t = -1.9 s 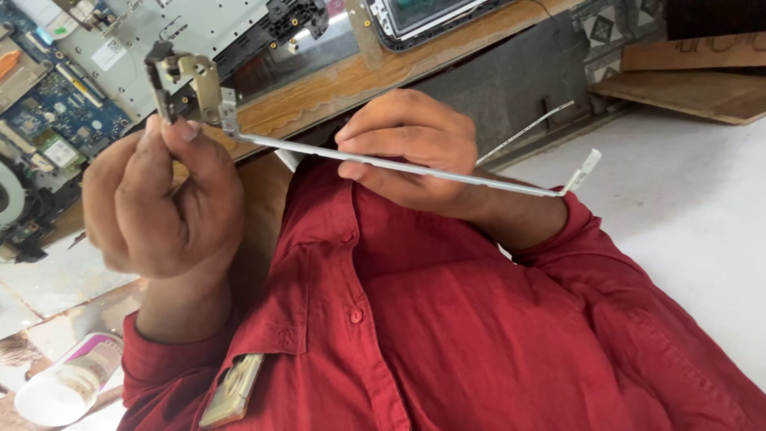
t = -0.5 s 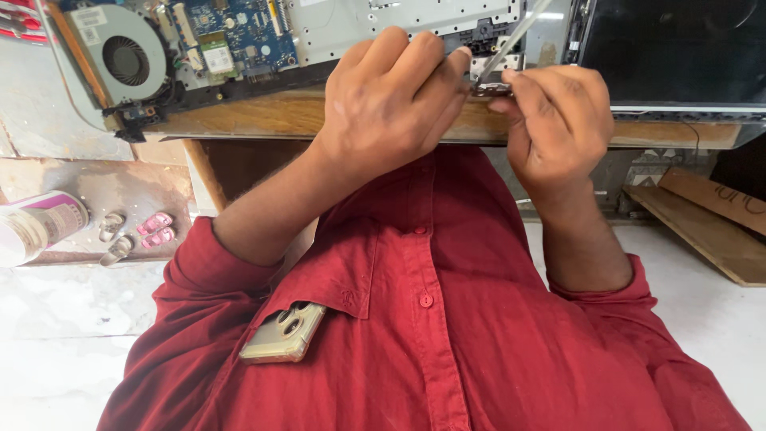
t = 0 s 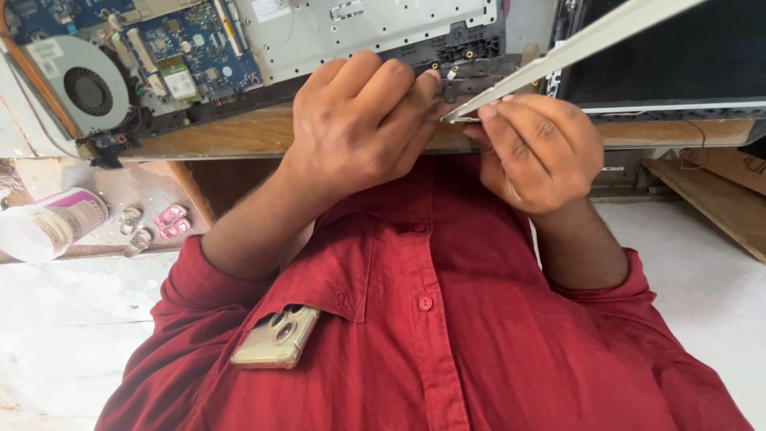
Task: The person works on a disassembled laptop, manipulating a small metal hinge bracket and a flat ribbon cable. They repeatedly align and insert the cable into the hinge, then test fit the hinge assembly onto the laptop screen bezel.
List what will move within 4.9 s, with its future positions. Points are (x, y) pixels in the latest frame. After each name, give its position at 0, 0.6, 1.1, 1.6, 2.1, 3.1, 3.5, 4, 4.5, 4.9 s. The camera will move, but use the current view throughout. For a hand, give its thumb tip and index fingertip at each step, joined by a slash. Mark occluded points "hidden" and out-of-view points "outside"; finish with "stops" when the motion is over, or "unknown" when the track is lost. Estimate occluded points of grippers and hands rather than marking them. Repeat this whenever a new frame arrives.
metal laptop hinge bracket with long arm: (491, 95) (481, 84) (495, 84) (473, 85) (475, 66) (481, 113) (469, 82) (482, 59) (492, 64) (494, 48)
left hand: (425, 106)/(428, 80) (431, 110)/(433, 82) (443, 110)/(440, 83) (433, 108)/(431, 83) (436, 97)/(432, 63) (413, 129)/(421, 106) (426, 101)/(430, 75) (434, 82)/(444, 53) (441, 85)/(447, 62) (446, 71)/(451, 42)
right hand: (473, 114)/(486, 107) (481, 110)/(496, 101) (484, 104)/(500, 103) (486, 104)/(490, 100) (512, 85)/(508, 76) (508, 131)/(502, 130) (506, 112)/(499, 107) (509, 90)/(507, 85) (514, 90)/(516, 87) (515, 73)/(523, 70)

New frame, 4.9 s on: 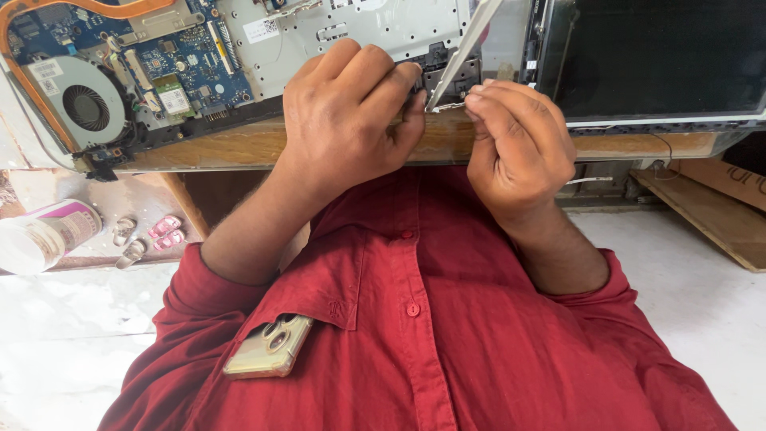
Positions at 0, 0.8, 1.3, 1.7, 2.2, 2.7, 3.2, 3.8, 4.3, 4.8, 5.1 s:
metal laptop hinge bracket with long arm: (450, 77) (443, 86) (437, 95) (413, 82) (432, 87) (434, 94) (434, 87) (421, 82) (426, 69) (428, 64) (424, 62)
left hand: (411, 95)/(412, 72) (402, 104)/(400, 85) (397, 112)/(395, 98) (378, 99)/(381, 78) (374, 95)/(375, 78) (384, 98)/(382, 81) (386, 89)/(377, 69) (379, 96)/(377, 74) (379, 85)/(377, 63) (377, 79)/(375, 56) (375, 77)/(373, 57)
right hand: (471, 97)/(475, 95) (462, 109)/(462, 109) (464, 116)/(457, 116) (441, 101)/(439, 99) (433, 102)/(436, 98) (447, 107)/(445, 105) (442, 100)/(441, 96) (439, 93)/(440, 91) (439, 80)/(440, 77) (434, 83)/(437, 76) (428, 81)/(433, 77)

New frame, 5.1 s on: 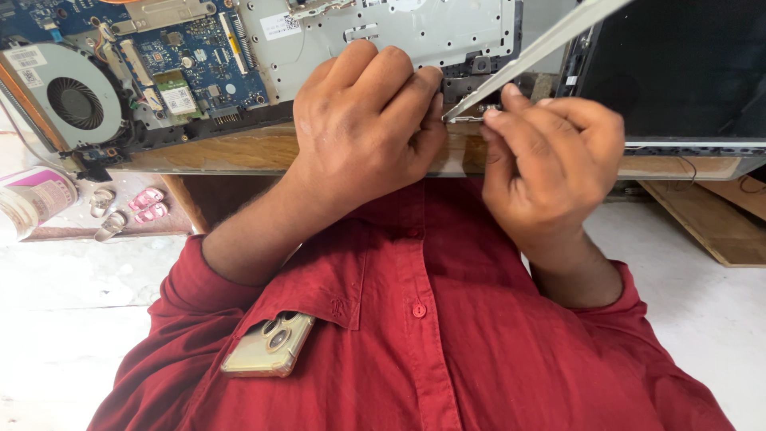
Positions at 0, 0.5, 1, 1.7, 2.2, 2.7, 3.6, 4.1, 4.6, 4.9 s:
metal laptop hinge bracket with long arm: (485, 91) (485, 93) (485, 92) (473, 121) (552, 148) (514, 201) (490, 213) (495, 180) (503, 148) (482, 148)
left hand: (425, 102)/(428, 83) (428, 98)/(432, 74) (431, 97)/(435, 71) (431, 132)/(429, 117) (449, 179)/(437, 157) (464, 221)/(447, 201) (447, 225)/(441, 213) (415, 171)/(404, 167) (332, 101)/(322, 112) (330, 104)/(321, 119)
right hand: (483, 110)/(492, 108) (483, 114)/(490, 109) (484, 111)/(491, 107) (505, 130)/(502, 115) (564, 154)/(570, 134) (530, 195)/(533, 162) (494, 206)/(494, 168) (490, 183)/(490, 167) (523, 157)/(490, 139) (490, 155)/(453, 138)

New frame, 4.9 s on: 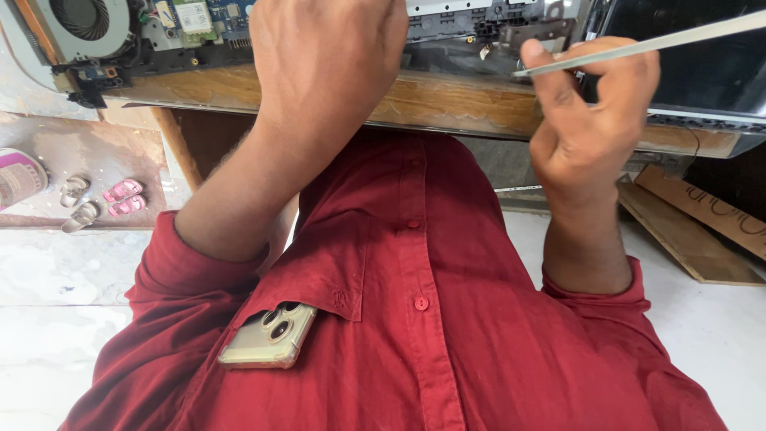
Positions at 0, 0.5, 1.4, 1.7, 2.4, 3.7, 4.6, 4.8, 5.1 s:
metal laptop hinge bracket with long arm: (553, 62) (522, 61) (452, 91) (446, 101) (511, 26) (534, 17) (531, 29) (525, 29) (501, 18)
left hand: outside/(374, 12) (469, 58)/(476, 16) (461, 55)/(472, 25) (458, 59)/(471, 30) (482, 30)/(487, 2) (487, 9)/outside (472, 21)/outside (468, 22)/outside (450, 24)/outside
right hand: (555, 78)/(527, 43) (531, 78)/(516, 64) (493, 99)/(517, 141) (503, 93)/(536, 136) (523, 63)/(560, 108) (499, 57)/(541, 46) (500, 67)/(534, 48) (498, 63)/(530, 46) (491, 58)/(509, 50)

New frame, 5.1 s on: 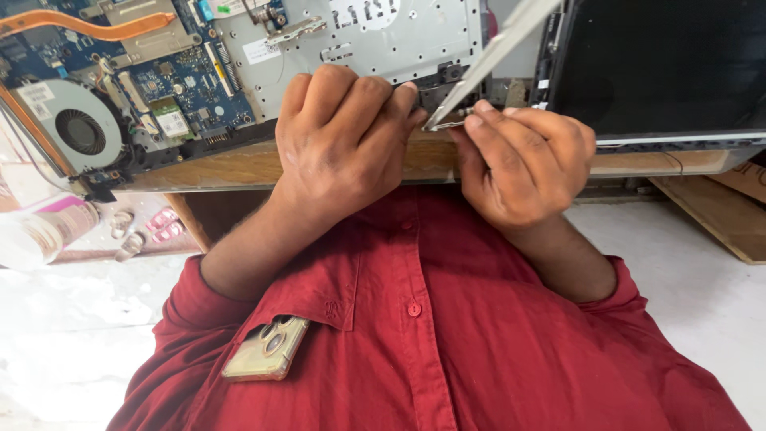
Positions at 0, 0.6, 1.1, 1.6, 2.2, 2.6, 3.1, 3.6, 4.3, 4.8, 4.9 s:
metal laptop hinge bracket with long arm: (457, 96) (417, 105) (439, 92) (444, 95) (408, 110) (420, 103) (409, 102) (418, 118) (415, 97) (502, 196) (571, 235)
left hand: (409, 109)/(407, 90) (397, 115)/(403, 93) (409, 111)/(407, 93) (407, 112)/(406, 98) (394, 107)/(405, 97) (397, 116)/(397, 96) (392, 118)/(395, 94) (386, 117)/(390, 103) (396, 112)/(401, 92) (452, 214)/(447, 181) (465, 248)/(463, 193)
right hand: (458, 123)/(471, 119) (448, 126)/(460, 122) (455, 125)/(470, 121) (456, 127)/(472, 144) (446, 139)/(475, 157) (445, 135)/(475, 162) (443, 136)/(470, 169) (446, 129)/(470, 167) (440, 121)/(459, 106) (483, 183)/(513, 170) (513, 231)/(547, 207)

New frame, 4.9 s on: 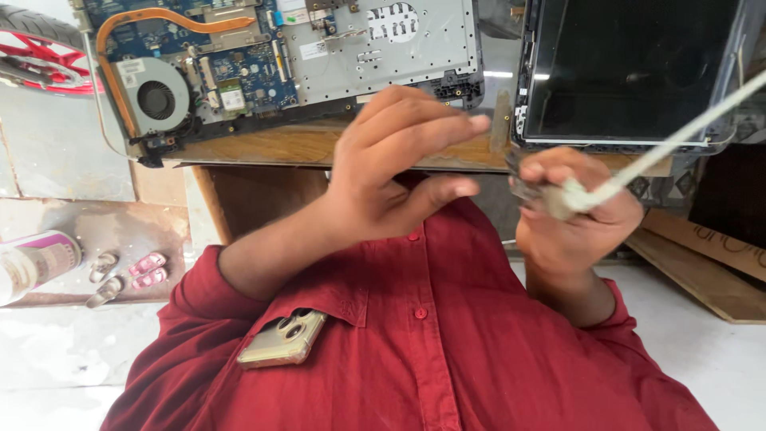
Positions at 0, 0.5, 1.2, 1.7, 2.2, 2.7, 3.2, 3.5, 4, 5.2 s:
metal laptop hinge bracket with long arm: (574, 198) (567, 261) (577, 285) (530, 220) (466, 158) (473, 128) (460, 115) (458, 116) (456, 194) (487, 215)
left hand: (479, 193)/(479, 123) (497, 259)/(499, 242) (509, 289)/(509, 278) (476, 220)/(488, 214) (433, 153)/(443, 148) (444, 99)/(436, 74) (434, 86)/(429, 66) (430, 89)/(428, 68) (427, 180)/(427, 141) (455, 216)/(487, 176)
right hand: (520, 202)/(550, 172) (540, 284)/(545, 250) (560, 317)/(578, 287) (540, 262)/(545, 220) (485, 224)/(518, 201) (482, 157)/(495, 140) (471, 142)/(480, 123) (472, 144)/(480, 129) (465, 229)/(478, 217) (467, 234)/(513, 197)

